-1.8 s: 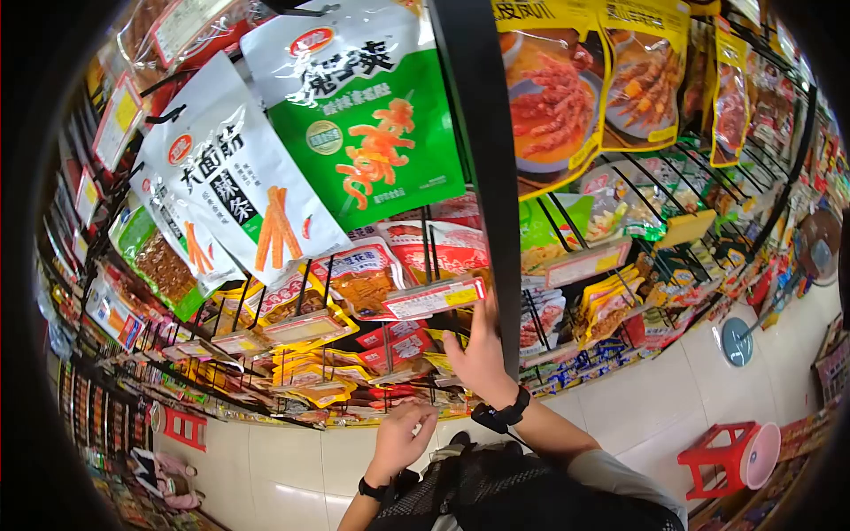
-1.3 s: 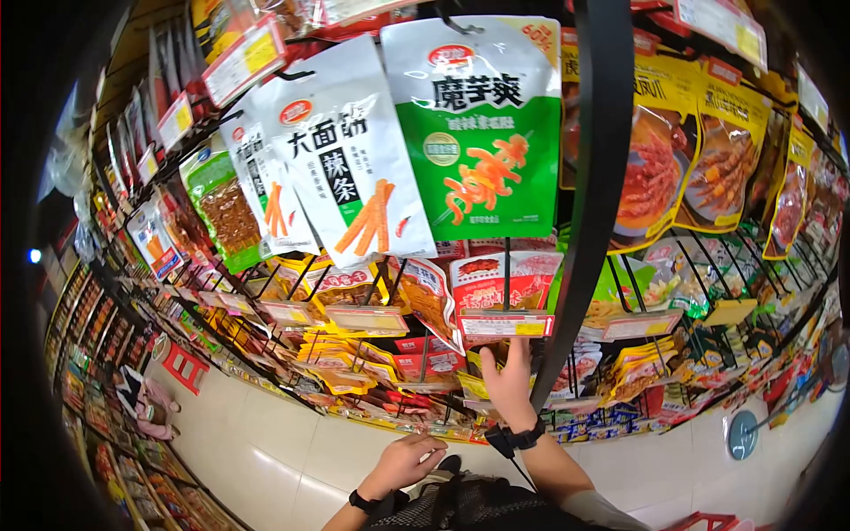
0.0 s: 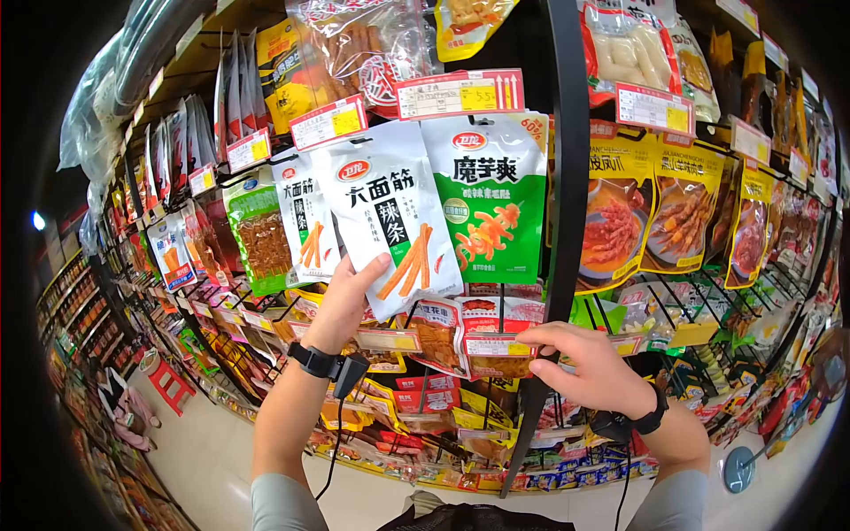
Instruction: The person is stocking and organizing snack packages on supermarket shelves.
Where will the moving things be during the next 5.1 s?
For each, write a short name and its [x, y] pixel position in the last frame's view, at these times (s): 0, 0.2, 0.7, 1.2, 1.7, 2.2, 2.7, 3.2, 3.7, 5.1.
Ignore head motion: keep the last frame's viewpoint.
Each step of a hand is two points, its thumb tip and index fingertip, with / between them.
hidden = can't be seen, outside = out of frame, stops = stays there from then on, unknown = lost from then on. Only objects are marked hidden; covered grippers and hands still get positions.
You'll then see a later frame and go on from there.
white spicy gluten strip packet: [386, 216] [371, 225] [331, 241] [354, 262] [401, 289] [380, 285] [341, 375] [369, 412] [359, 439] [226, 457]
left hand: [384, 257]/[386, 242] [364, 264]/[370, 244] [293, 253]/[329, 227] [335, 308]/[342, 282] [374, 328]/[381, 306] [360, 335]/[363, 313] [342, 423]/[341, 394] [367, 454]/[366, 439] [338, 472]/[345, 459] [225, 466]/[233, 470]
right hand: [536, 367]/[524, 338] [547, 364]/[536, 340] [548, 362]/[537, 347] [563, 334]/[558, 326] [578, 277]/[584, 253] [540, 259]/[551, 221] [548, 265]/[555, 234] [461, 444]/[455, 440] [373, 481]/[369, 471] [221, 448]/[223, 454]

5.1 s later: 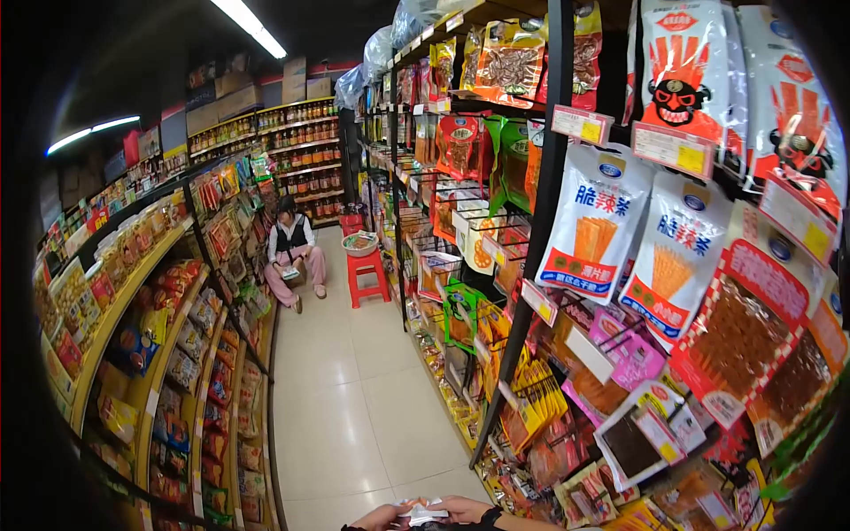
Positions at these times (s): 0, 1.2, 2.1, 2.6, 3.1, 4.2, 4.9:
white spicy gluten strip packet: [422, 512] [369, 304] hidden hidden [357, 231] [363, 224] [365, 242]
left hand: [405, 508]/[410, 512] [354, 319]/[355, 328] unknown
right hand: [429, 507]/[422, 508] [364, 322]/[364, 324] unknown

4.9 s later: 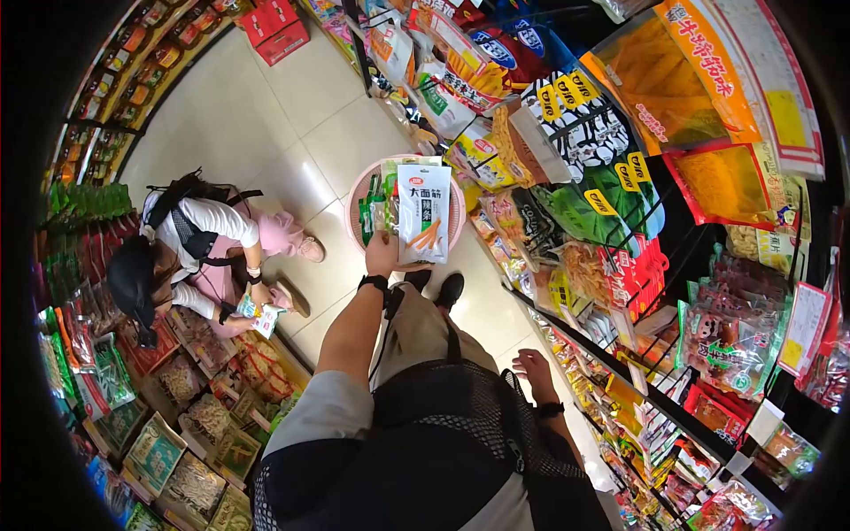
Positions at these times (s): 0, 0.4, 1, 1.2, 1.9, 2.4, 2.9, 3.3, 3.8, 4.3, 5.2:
green chicken feet packet: [375, 216] [376, 218] [373, 219] [370, 219] [479, 310] [525, 452] [532, 506] [556, 502] [563, 504] [574, 519] [595, 525]
left hand: [396, 237]/[386, 234] [373, 220]/[366, 221] [361, 218]/[360, 218] [356, 216]/[356, 217] [466, 322]/[467, 322] [530, 465]/[539, 457] [538, 510]/[535, 506] [568, 511]/[565, 510] [572, 513]/[567, 510] [583, 528]/[581, 526] [605, 526]/[602, 526]
right hand: [521, 356]/[518, 353] [513, 386]/[512, 383] [511, 389]/[508, 386] [508, 383]/[506, 380] [514, 386]/[514, 377] [536, 485]/[546, 475] outside/[559, 530] [556, 520]/[557, 512] [563, 519]/[564, 513] outside/[575, 527] outside/[599, 530]

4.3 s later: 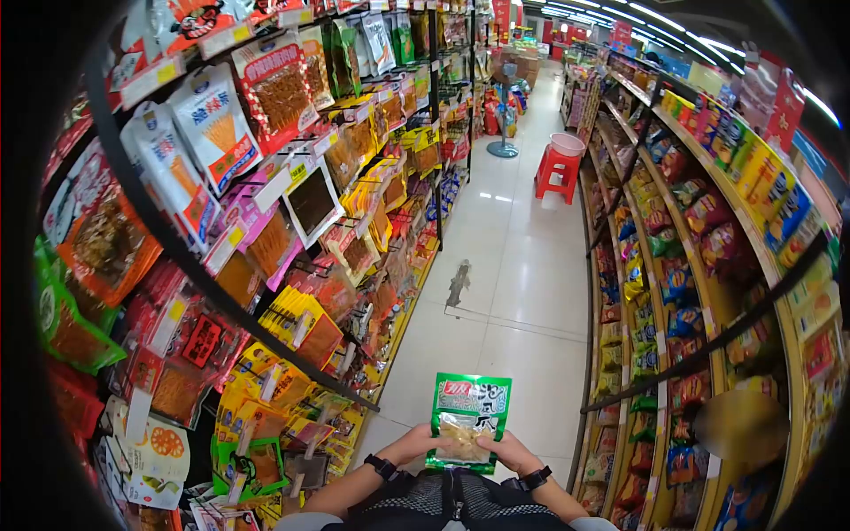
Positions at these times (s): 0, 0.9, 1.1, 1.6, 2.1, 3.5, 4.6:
green chicken feet packet: [467, 422] [489, 240] [488, 216] [515, 144] [525, 127] [515, 91] [491, 79]
left hand: [451, 441]/[458, 432] [475, 249]/[481, 248] [478, 222]/[481, 222] [508, 146]/[508, 145] [516, 125]/[517, 126] [516, 48]/[528, 48] [486, 88]/[485, 91]
right hand: [478, 441]/[472, 432] [494, 248]/[492, 245] [496, 223]/[492, 222] [524, 147]/[520, 148] [533, 129]/[530, 131] [522, 90]/[518, 92] [498, 79]/[495, 81]

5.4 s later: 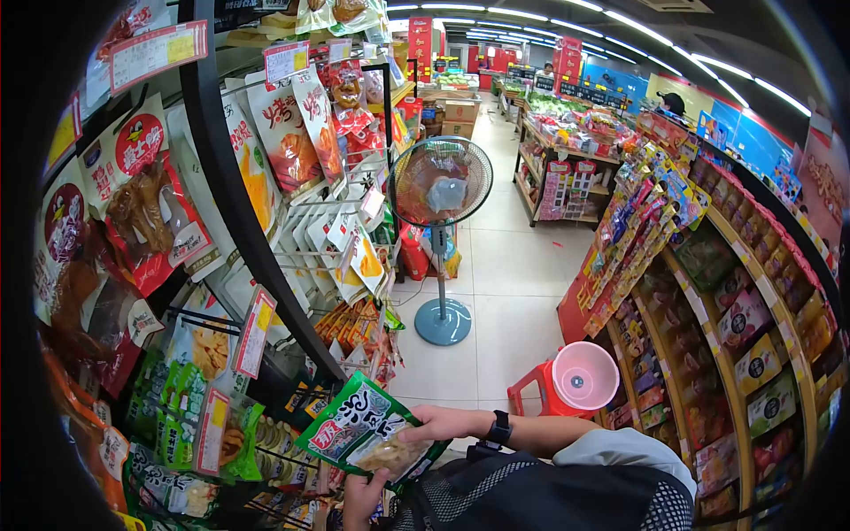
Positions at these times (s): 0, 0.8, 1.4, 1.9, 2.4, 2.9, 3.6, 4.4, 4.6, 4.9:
green chicken feet packet: [373, 433] [362, 444] [372, 439] [375, 439] [371, 439] [375, 435] [376, 434] [378, 480] [371, 516] outside
left hand: [384, 468]/[382, 457] [381, 481]/[375, 468] [389, 476]/[386, 466] [391, 473]/[388, 461] [387, 474]/[383, 461] [385, 470]/[386, 461] [379, 476]/[378, 481] outside outside outside
right hand: [400, 440]/[390, 442] [390, 452]/[382, 455] [400, 446]/[391, 449] [401, 443]/[394, 446] [396, 438]/[386, 438] [396, 423]/[391, 431] [400, 411]/[393, 418] [395, 453]/[387, 466] [385, 493]/[378, 503] outside

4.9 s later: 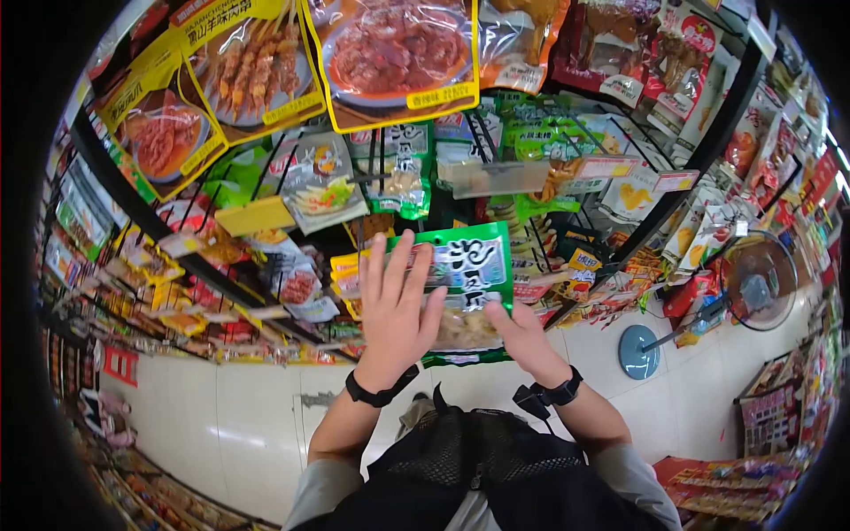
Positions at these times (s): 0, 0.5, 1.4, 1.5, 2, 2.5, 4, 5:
green chicken feet packet: [458, 293] [409, 242] [399, 201] [401, 197] [403, 206] [398, 183] [399, 182] [388, 183]
left hand: [435, 292]/[428, 251] [379, 233]/[380, 195] [390, 172]/[404, 160] [391, 171]/[404, 159] [406, 177]/[414, 169] [412, 172]/[411, 174] [411, 169]/[393, 181] [408, 163]/[394, 181]
right hand: [491, 306]/[476, 303] [425, 265]/[421, 285] [424, 243]/[436, 245] [432, 262]/[443, 258] [428, 288]/[443, 285] stops

